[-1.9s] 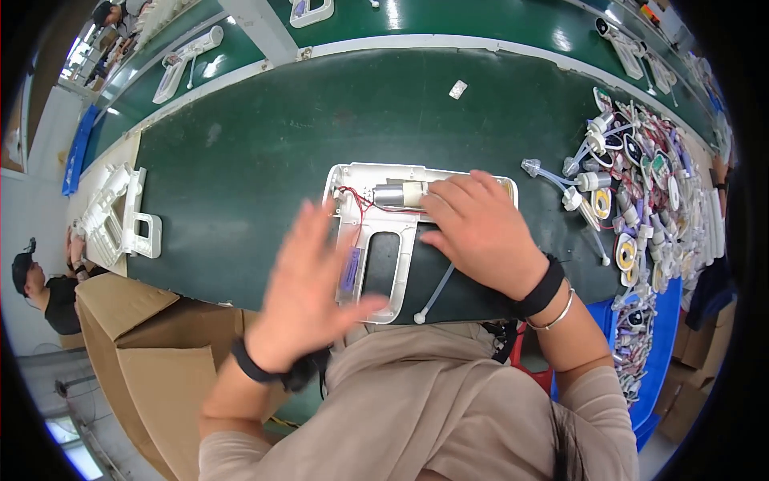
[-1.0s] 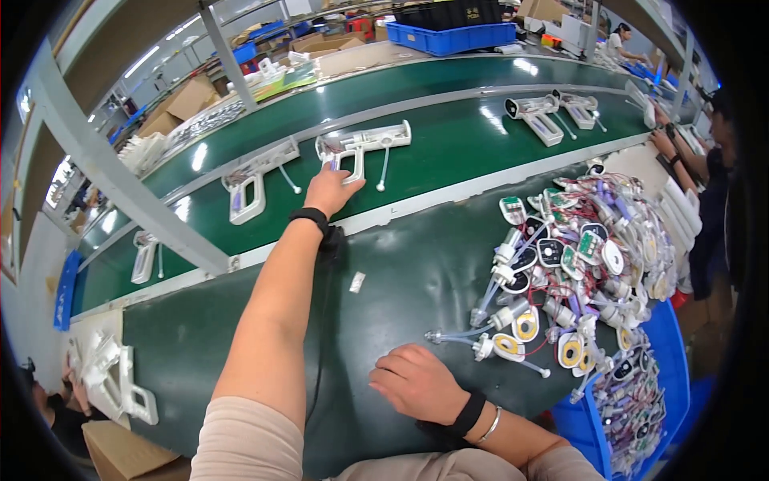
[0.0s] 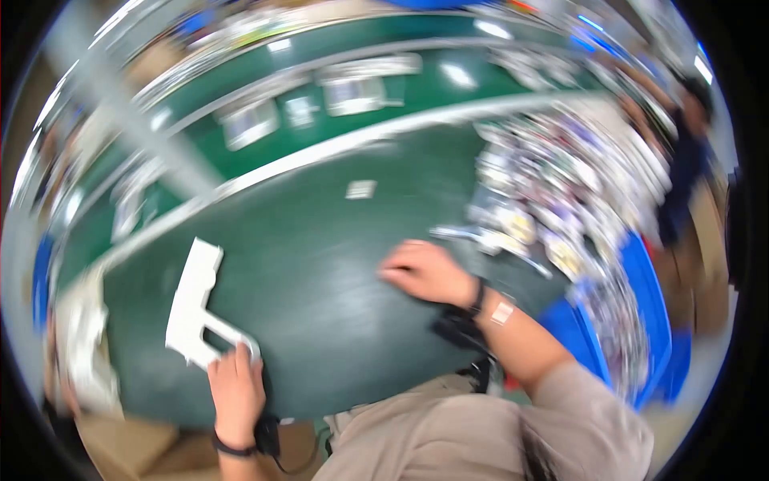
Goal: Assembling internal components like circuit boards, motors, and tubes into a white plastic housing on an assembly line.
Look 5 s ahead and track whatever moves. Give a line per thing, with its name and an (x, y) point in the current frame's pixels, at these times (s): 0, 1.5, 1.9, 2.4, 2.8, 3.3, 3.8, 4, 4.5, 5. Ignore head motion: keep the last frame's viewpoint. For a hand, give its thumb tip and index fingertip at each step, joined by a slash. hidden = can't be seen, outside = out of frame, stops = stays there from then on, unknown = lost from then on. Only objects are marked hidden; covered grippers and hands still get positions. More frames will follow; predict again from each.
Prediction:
white plastic housing shell: (196, 307) (327, 271) (329, 274) (314, 292) stops
wired circuit board, motor, battery and tube assembly: hidden (588, 181) (617, 165) (521, 231) (516, 230) (547, 172) (459, 206) (430, 199) (440, 225) (327, 302)
wired circuit board and motor assembly with white disc: hidden hidden hidden (580, 197) (547, 196) (639, 178) (509, 167) stops
left hand: (256, 367)/(243, 345) (384, 362)/(388, 334) (402, 343)/(414, 312) (529, 245)/(528, 213) (506, 210)/(500, 203) (508, 75)/(502, 59) (355, 82)/(366, 70) (281, 103)/(308, 88) (231, 129)/(261, 123) (185, 359)/(157, 301)
right hand: (386, 278)/(385, 272) (581, 172)/(594, 168) (659, 124)/(657, 113) (522, 251)/(525, 217) (557, 198)/(564, 192) (679, 148)/(671, 141) (464, 229)/(462, 151) (398, 242)/(396, 200) (431, 263)/(407, 240) (310, 313)/(330, 192)

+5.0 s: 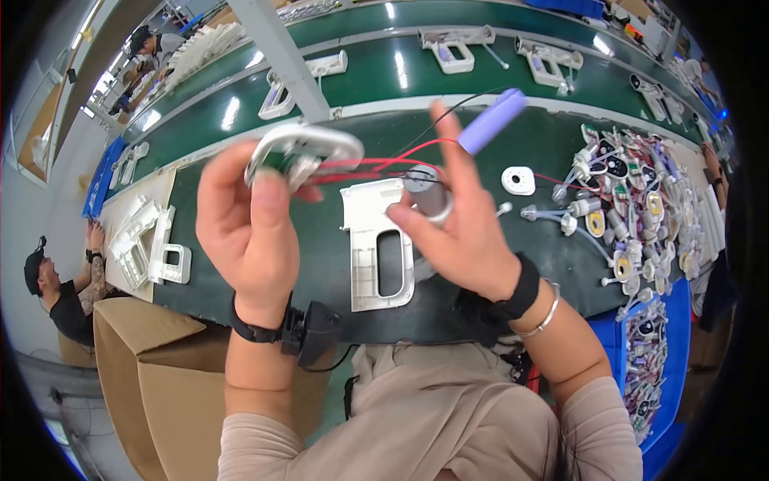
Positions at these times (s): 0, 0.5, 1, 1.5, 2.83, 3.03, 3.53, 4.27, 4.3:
wired circuit board, motor, battery and tube assembly: (423, 186) (395, 201) (393, 197) (394, 200) (372, 213) stops
left hand: (275, 188)/(268, 135) (335, 228)/(328, 205) (338, 220)/(330, 203) (337, 227)/(330, 196) (376, 252)/(372, 230) (380, 256)/(372, 235) (384, 264)/(378, 254) (366, 270)/(363, 250) (367, 271)/(362, 250)
right hand: (393, 214)/(439, 108) (411, 210)/(411, 190) (404, 211)/(409, 192) (401, 210)/(408, 197) (386, 217)/(372, 209) (387, 221)/(379, 219) (388, 232)/(381, 230) (378, 230)/(380, 231) (377, 230)/(379, 231)

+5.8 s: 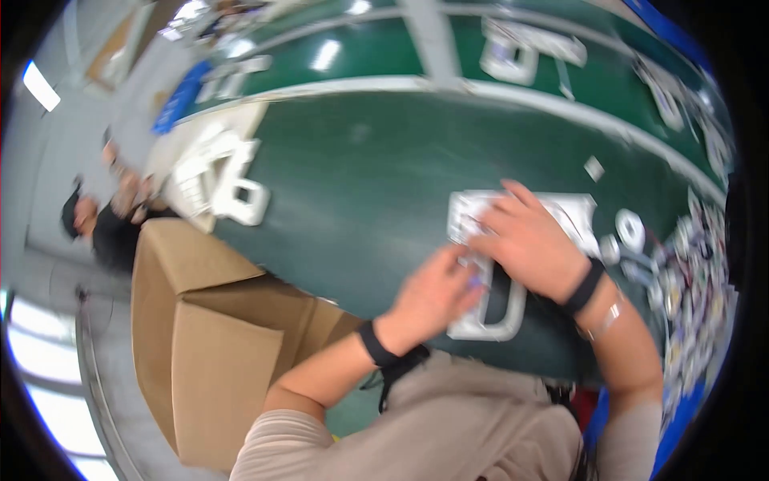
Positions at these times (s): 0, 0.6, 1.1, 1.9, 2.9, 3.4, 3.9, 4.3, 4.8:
wired circuit board, motor, battery and tube assembly: (481, 226) (509, 205) (516, 207) (513, 202) (465, 224) (461, 222) (454, 222) (455, 215) (546, 212)
left hand: (475, 292)/(475, 269) (481, 284)/(475, 261) (479, 286)/(478, 264) (467, 283)/(474, 258) (462, 284)/(458, 271) (459, 288)/(459, 281) (456, 285)/(461, 258) (456, 276)/(465, 254) (552, 274)/(578, 261)
right hand: (489, 249)/(479, 245) (488, 256)/(486, 254) (481, 252)/(483, 249) (487, 244)/(487, 240) (479, 246)/(474, 240) (478, 241)/(480, 239) (479, 250)/(483, 250) (470, 243)/(476, 244) (604, 274)/(611, 273)

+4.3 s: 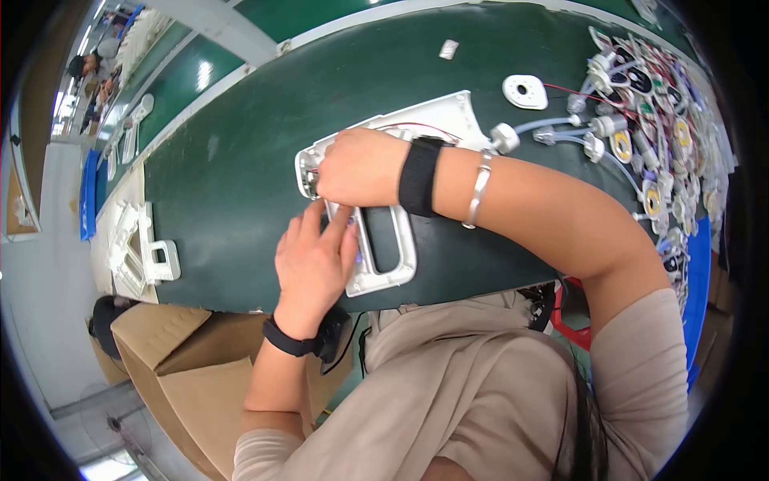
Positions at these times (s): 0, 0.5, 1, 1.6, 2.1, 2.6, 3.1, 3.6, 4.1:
white plastic housing shell: (370, 192) (370, 192) (370, 192) (370, 192) (370, 192) (370, 192) (403, 154) (382, 180) (385, 181)
wired circuit board, motor, battery and tube assembly: (315, 177) (388, 125) (375, 123) (450, 117) (428, 120) (398, 141) (420, 135) (404, 153) (410, 156)
left hand: (349, 234)/(347, 208) (434, 186)/(460, 158) (307, 94)/(325, 85) (434, 135)/(432, 126) (427, 152)/(430, 139) (368, 134)/(354, 81) (385, 191)/(369, 122) (380, 203)/(360, 140) (378, 212)/(365, 142)
right hand: (347, 195)/(355, 192) (511, 156)/(520, 151) (468, 194)/(466, 148) (465, 116)/(475, 99) (444, 146)/(453, 98) (443, 107)/(468, 85) (474, 101)/(499, 103) (468, 107)/(496, 116) (470, 120)/(500, 118)

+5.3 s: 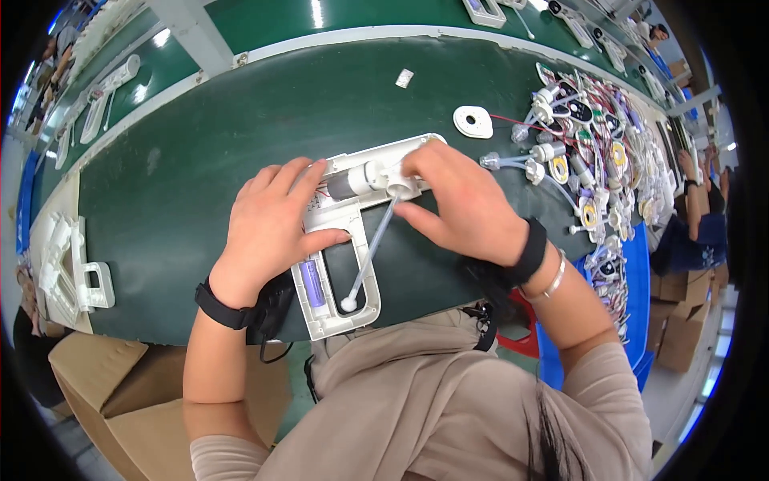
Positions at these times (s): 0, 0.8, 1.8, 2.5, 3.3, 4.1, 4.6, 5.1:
white plastic housing shell: (342, 210) (342, 204) (333, 206) (333, 206) (333, 206) (322, 124) outside outside
wired circuit board, motor, battery and tube assembly: (357, 180) (349, 169) (335, 174) (334, 158) (315, 181) (324, 99) outside outside
left hand: (336, 234)/(321, 164) (335, 240)/(335, 168) (319, 237)/(313, 168) (315, 203)/(308, 186) (304, 212)/(303, 196) (305, 211)/(267, 153) (323, 23)/(290, 4) (111, 188)/(83, 198)
right hand: (406, 202)/(415, 174) (422, 196)/(399, 177) (427, 205)/(407, 174) (365, 172)/(353, 141) (356, 192)/(343, 160) (407, 168)/(407, 156) (393, 194)/(393, 182) (406, 177)/(404, 165)

